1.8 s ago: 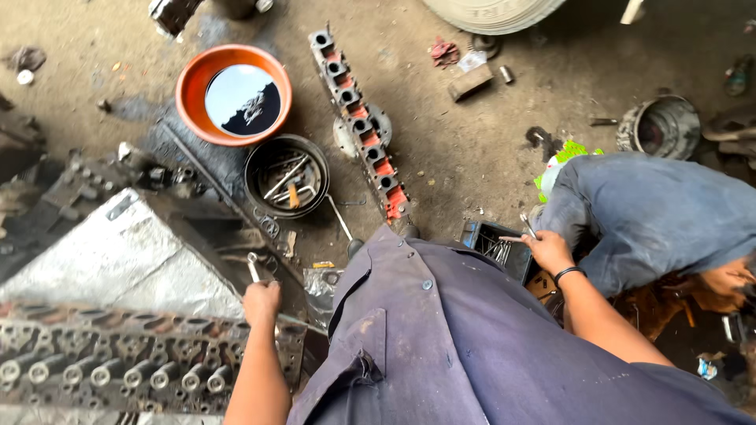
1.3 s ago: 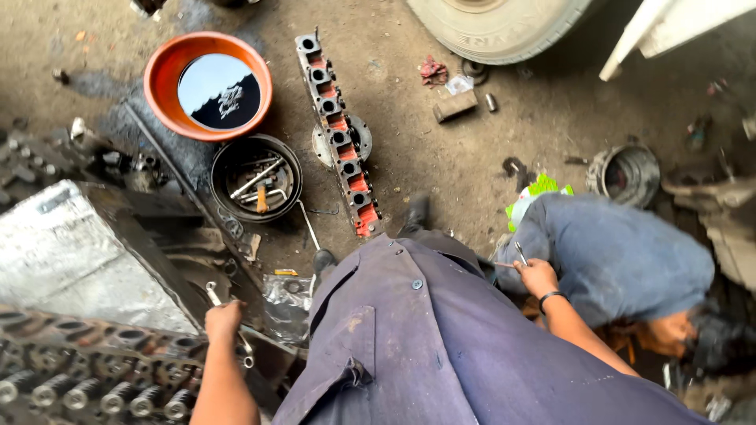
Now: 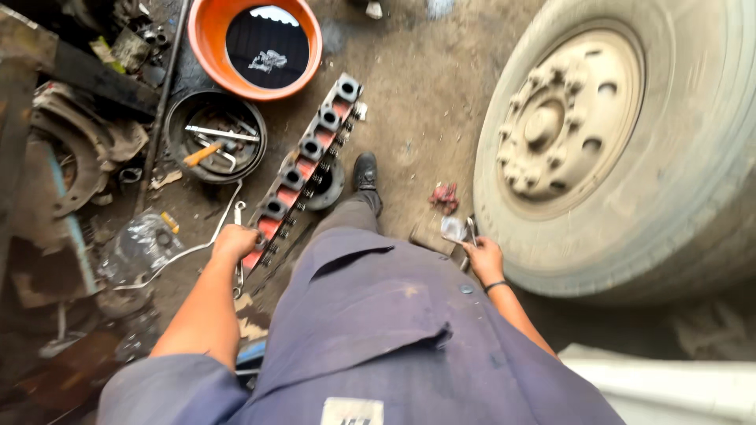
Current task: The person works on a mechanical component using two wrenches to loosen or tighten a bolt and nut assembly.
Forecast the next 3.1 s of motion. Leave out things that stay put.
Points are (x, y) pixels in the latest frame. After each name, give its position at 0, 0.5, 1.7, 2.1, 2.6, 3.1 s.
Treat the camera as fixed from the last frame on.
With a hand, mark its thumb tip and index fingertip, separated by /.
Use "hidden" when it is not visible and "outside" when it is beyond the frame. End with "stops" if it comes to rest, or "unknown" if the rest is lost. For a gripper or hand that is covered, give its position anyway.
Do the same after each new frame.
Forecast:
silver ring spanner: (239, 248) (210, 97) (51, 67) (88, 116) (135, 154) (148, 154)
silver open-ended wrench: (475, 237) (449, 103) (65, 29) (50, 65) (73, 78) (130, 111)
threaded stud bolt with nuts: (456, 242) (425, 116) (71, 48) (81, 88) (79, 90) (131, 124)
left hand: (258, 234)/(251, 239) (233, 106)/(235, 107) (69, 62)/(83, 64) (97, 99)/(109, 110) (139, 133)/(143, 137) (157, 138)/(143, 142)
right hand: (454, 235)/(465, 238) (434, 114)/(439, 115) (68, 29)/(73, 40) (61, 68)/(63, 76) (80, 83)/(74, 84) (131, 116)/(129, 114)

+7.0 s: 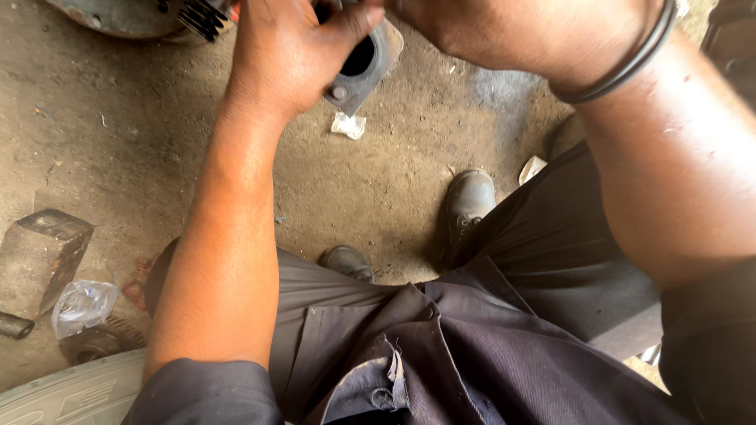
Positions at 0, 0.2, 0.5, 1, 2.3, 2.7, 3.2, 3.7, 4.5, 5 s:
silver open-ended wrench: hidden outside outside outside outside outside outside (357, 68) (228, 31) outside
left hand: (377, 5)/outside (373, 15)/(359, 2) (364, 21)/outside (356, 22)/(335, 2) (357, 11)/outside (348, 16)/outside (350, 18)/outside (325, 20)/outside (333, 30)/outside outside

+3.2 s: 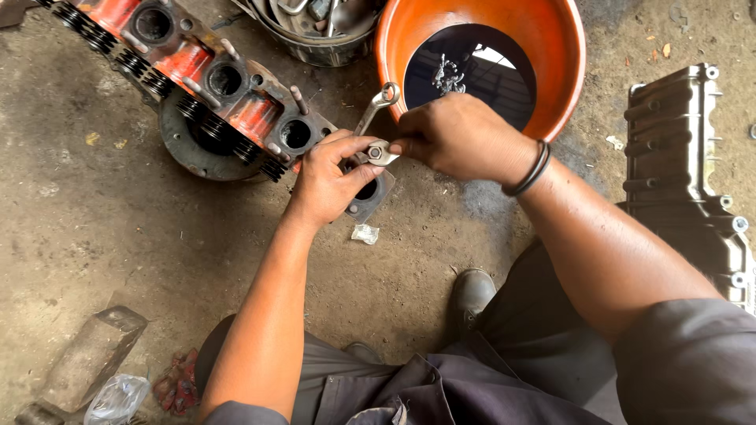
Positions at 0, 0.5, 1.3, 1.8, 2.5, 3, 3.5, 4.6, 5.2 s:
silver open-ended wrench: (416, 151) (386, 198) (314, 180) (331, 82) (324, 80) (380, 89) (432, 125) (408, 190) (416, 179)
left hand: (382, 169)/(381, 141) (366, 169)/(390, 137) (370, 172)/(365, 136) (384, 153)/(377, 151) (371, 140)/(377, 144) (375, 138)/(381, 148) (379, 138)/(383, 145) (382, 132)/(383, 132) (367, 136)/(375, 138)
right hand: (391, 151)/(401, 137) (374, 227)/(367, 177) (317, 192)/(323, 169) (328, 81)/(345, 59) (331, 85)/(283, 5) (373, 72)/(376, 20) (445, 103)/(471, 108) (401, 190)/(400, 206) (401, 185)/(404, 202)

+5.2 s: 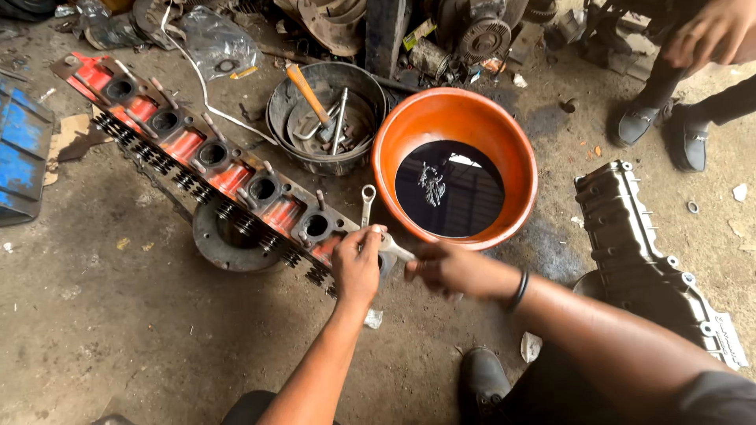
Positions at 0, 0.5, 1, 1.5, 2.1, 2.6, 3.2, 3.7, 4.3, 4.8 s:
silver ring spanner: (365, 224) (365, 224) (368, 221) (372, 224) (373, 229) (379, 232) (378, 231) stops
silver open-ended wrench: (419, 262) (429, 236) (396, 278) (428, 252) (436, 237) (433, 228) (434, 249) (402, 300) (428, 252) (414, 276)
left hand: (376, 228)/(381, 229) (379, 229)/(381, 230) (385, 227)/(386, 226) (383, 225)/(386, 236) (391, 236)/(389, 235) stops
right hand: (407, 267)/(411, 283) (418, 236)/(423, 244) (388, 278)/(380, 289) (432, 265)/(419, 245) (430, 238)/(441, 248) (410, 237)/(430, 227) (410, 249)/(424, 261) (385, 269)/(374, 278) (397, 247)/(414, 256) (397, 252)/(396, 276)

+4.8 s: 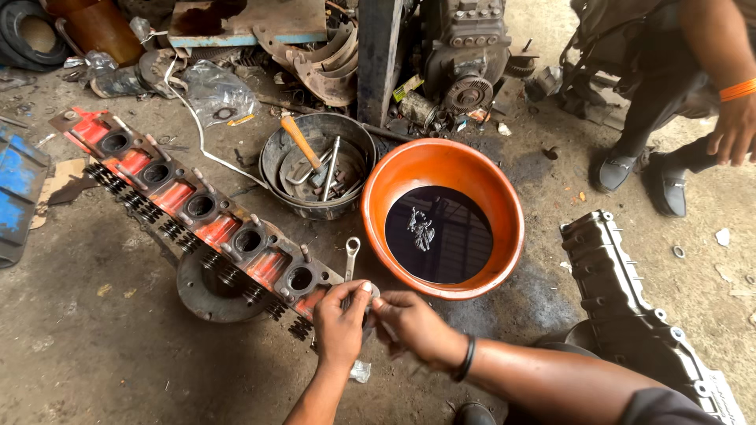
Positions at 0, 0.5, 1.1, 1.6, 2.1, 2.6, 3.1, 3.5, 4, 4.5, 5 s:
silver ring spanner: (348, 277) (350, 275) (349, 259) (348, 260) (346, 260) (348, 260) stops
silver open-ended wrench: (390, 325) (406, 293) (400, 289) (406, 276) (382, 320) (411, 282) (383, 320) (415, 281) (374, 317) (410, 286) (389, 313)
left hand: (365, 286)/(367, 284) (364, 286)/(366, 283) (358, 267)/(366, 265) (358, 269)/(367, 267) (357, 268)/(367, 264) (363, 270)/(367, 264) (366, 270)/(370, 262) stops
right hand: (373, 300)/(372, 325) (372, 289)/(386, 300) (380, 282)/(384, 303) (367, 275)/(388, 284) (373, 288)/(364, 310) (376, 275)/(387, 287) (370, 289)/(362, 309) (383, 271)/(394, 286) (369, 295)/(359, 309) (384, 279)/(399, 293) (376, 295)/(373, 317)

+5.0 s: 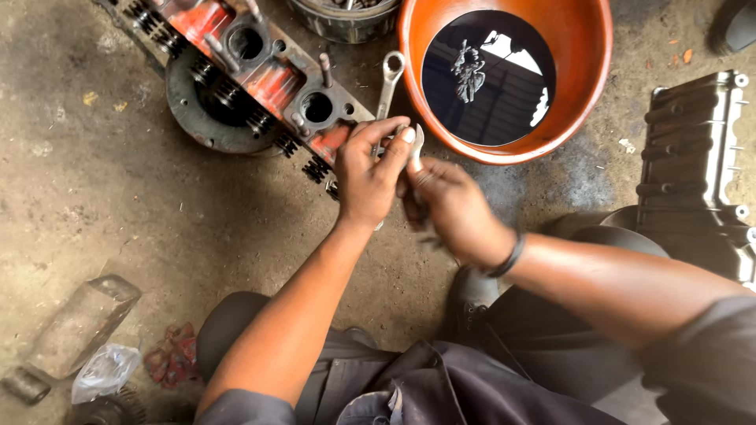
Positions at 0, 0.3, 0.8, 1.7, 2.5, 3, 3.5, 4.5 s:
silver open-ended wrench: (422, 189) (456, 148) (457, 151) (428, 191) (452, 138) (409, 189) (456, 144) (451, 151)
right hand: (409, 164)/(400, 191) (422, 145)/(431, 174) (427, 146)/(433, 165) (413, 177)/(406, 178) (413, 134)/(423, 132) (412, 156)/(397, 178) (426, 138)/(433, 149) (414, 135)/(420, 153)

